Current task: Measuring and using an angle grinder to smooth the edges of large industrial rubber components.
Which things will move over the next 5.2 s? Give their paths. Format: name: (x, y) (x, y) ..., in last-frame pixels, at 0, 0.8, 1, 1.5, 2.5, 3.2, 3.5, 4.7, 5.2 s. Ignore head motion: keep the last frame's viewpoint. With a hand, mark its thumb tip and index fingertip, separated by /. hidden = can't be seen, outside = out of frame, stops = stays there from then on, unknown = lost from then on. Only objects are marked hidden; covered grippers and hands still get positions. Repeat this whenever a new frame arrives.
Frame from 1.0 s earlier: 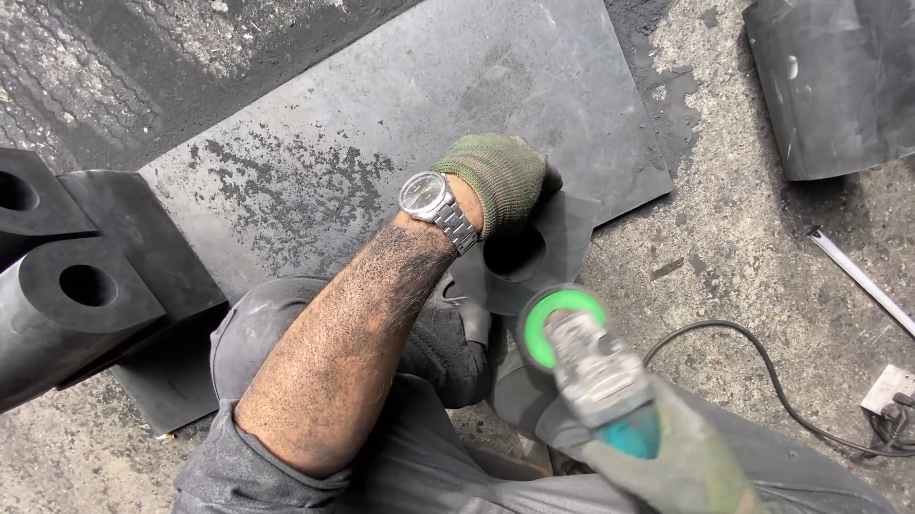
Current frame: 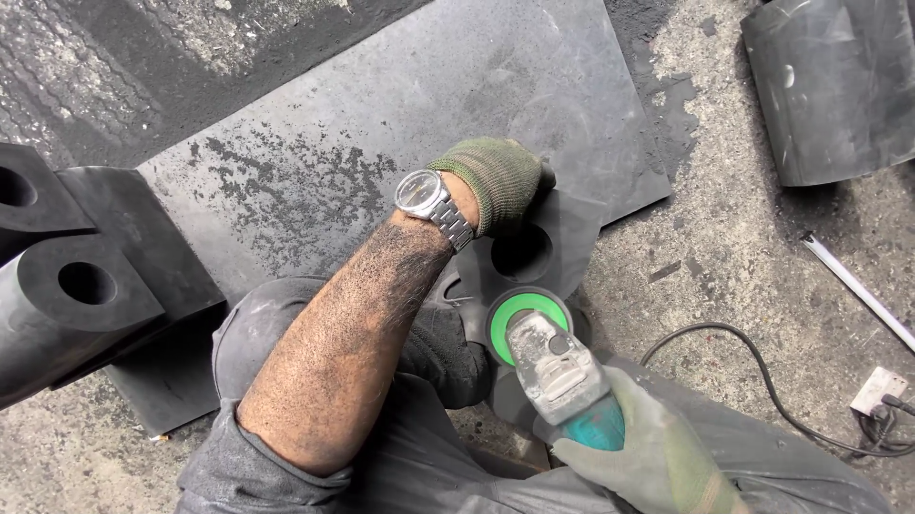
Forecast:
teal angle grinder with green disc: (569, 388) (623, 366) (615, 377) (807, 364) (590, 413) (632, 392) (598, 400) (735, 375) (870, 445)
black D-shaped rubber block with hole: (535, 257) (541, 251) (542, 251) (510, 239) (535, 245) (536, 244) (538, 238) (550, 236) (548, 236)
left hand: (528, 189)/(544, 186) (526, 188)/(538, 185) (524, 190)/(541, 185) (626, 336)/(627, 248) (511, 210)/(571, 126) (524, 212)/(554, 130) (521, 210)/(556, 128) (534, 186)/(532, 169) (663, 409)/(640, 345)
right hand: (555, 439)/(589, 367) (600, 415)/(631, 353) (599, 425)/(633, 362) (774, 369)/(777, 343) (569, 466)/(603, 393) (595, 440)/(639, 380) (574, 452)/(616, 393) (707, 393)/(713, 364) (854, 459)/(845, 402)

